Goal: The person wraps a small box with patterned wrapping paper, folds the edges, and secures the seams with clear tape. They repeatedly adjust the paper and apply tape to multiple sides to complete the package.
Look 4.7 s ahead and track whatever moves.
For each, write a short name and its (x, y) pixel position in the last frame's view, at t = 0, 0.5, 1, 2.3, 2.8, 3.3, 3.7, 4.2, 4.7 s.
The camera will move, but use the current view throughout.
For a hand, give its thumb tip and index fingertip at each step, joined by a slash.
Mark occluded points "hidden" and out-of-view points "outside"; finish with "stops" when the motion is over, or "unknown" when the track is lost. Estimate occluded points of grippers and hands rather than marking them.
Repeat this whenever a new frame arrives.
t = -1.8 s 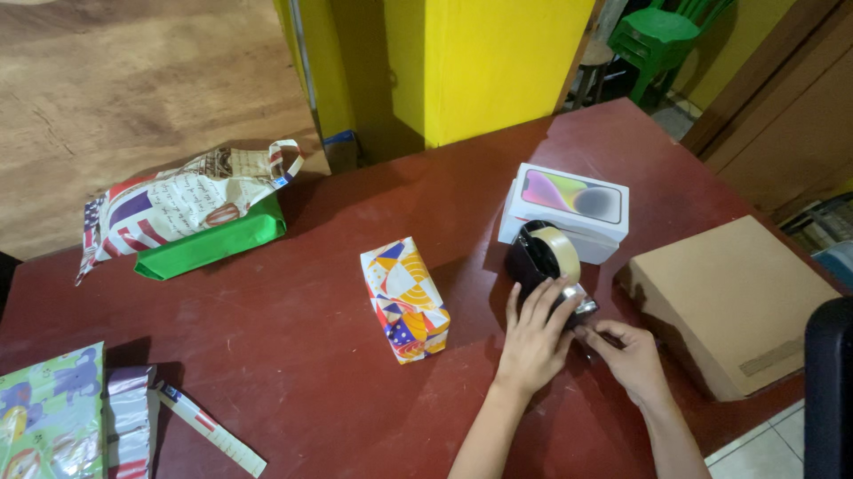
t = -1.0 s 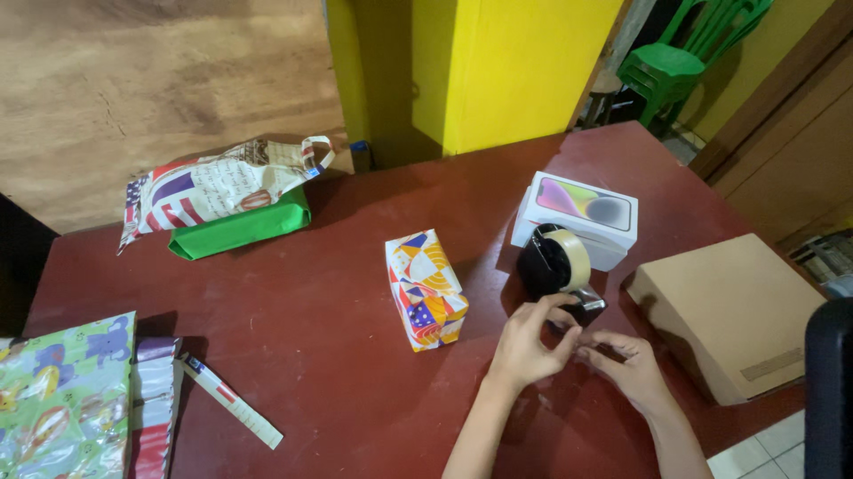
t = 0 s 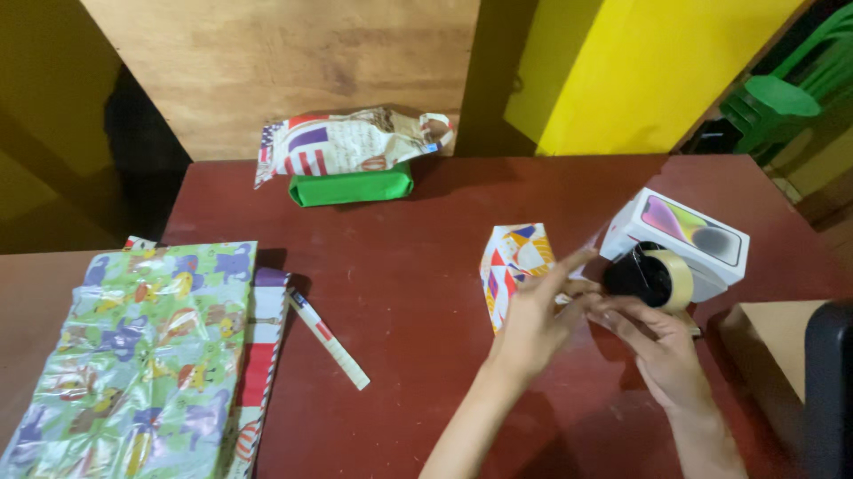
small box wrapped in geometric patterned paper: (514, 270) (514, 270) (514, 270) (522, 283) (473, 289) (464, 311) (468, 315) (473, 317) (430, 284)
piece of clear tape: (586, 301) (547, 280) (550, 283) hidden hidden hidden hidden hidden hidden
left hand: (590, 299)/(589, 253) (529, 265)/(513, 216) (526, 272)/(508, 233) (515, 272)/(466, 240) (451, 292)/(432, 248) (439, 319)/(413, 289) (466, 363)/(422, 286) (445, 343)/(414, 286) (407, 320)/(388, 291)
right hand: (615, 324)/(603, 312) (572, 289)/(564, 277) (573, 294)/(568, 284) (560, 303)/(565, 274) (491, 317)/(502, 274) (513, 298)/(535, 275) (516, 304)/(522, 278) (545, 297)/(544, 301) (470, 333)/(493, 290)

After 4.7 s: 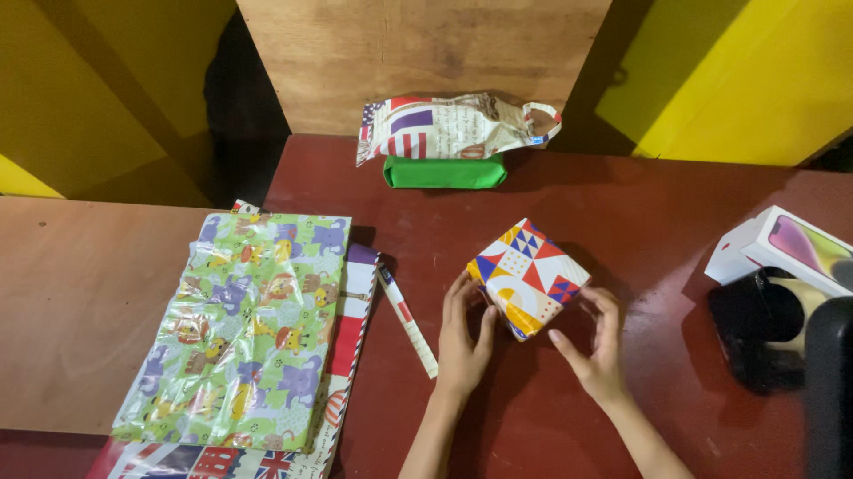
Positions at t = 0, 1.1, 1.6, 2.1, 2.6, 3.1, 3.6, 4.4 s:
small box wrapped in geometric patterned paper: (528, 278) (555, 297) (537, 304) (474, 246) (424, 210) (415, 214) (372, 208) (323, 184)
left hand: (495, 310)/(477, 279) (528, 337)/(521, 294) (505, 311)/(486, 276) (464, 277)/(432, 240) (404, 239)/(393, 225) (392, 228)/(380, 225) (334, 215)/(317, 213) (281, 190)/(270, 193)
right hand: (556, 333)/(586, 292) (588, 332)/(612, 292) (574, 288)/(588, 277) (497, 290)/(518, 237) (458, 255)/(470, 231) (454, 256)/(457, 242) (410, 258)/(414, 246) (360, 235)/(369, 215)

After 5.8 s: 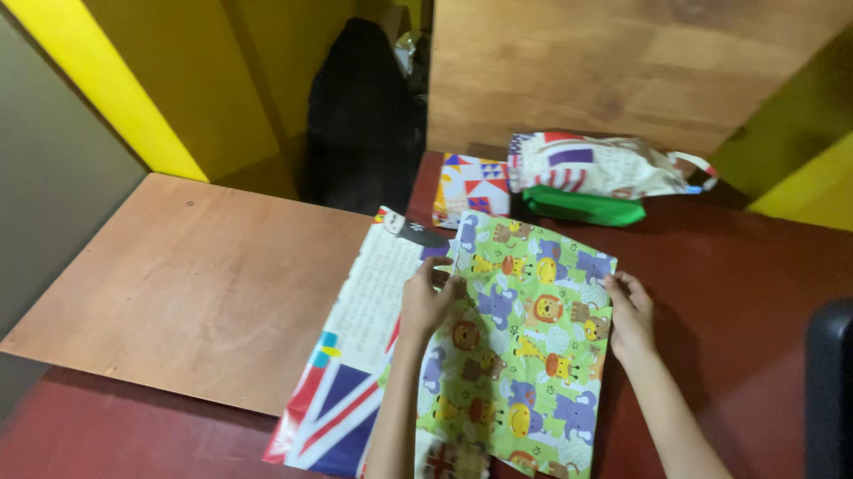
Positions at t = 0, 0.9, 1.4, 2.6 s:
green animal-print wrapping paper: (520, 343) (717, 436) (754, 445) (743, 466)
left hand: (457, 278)/(449, 263) (669, 397)/(651, 367) (659, 410)/(668, 409) (618, 394)/(595, 354)
right hand: (609, 278)/(611, 277) (779, 395)/(796, 376) (779, 414)/(807, 391) (816, 430)/(816, 402)

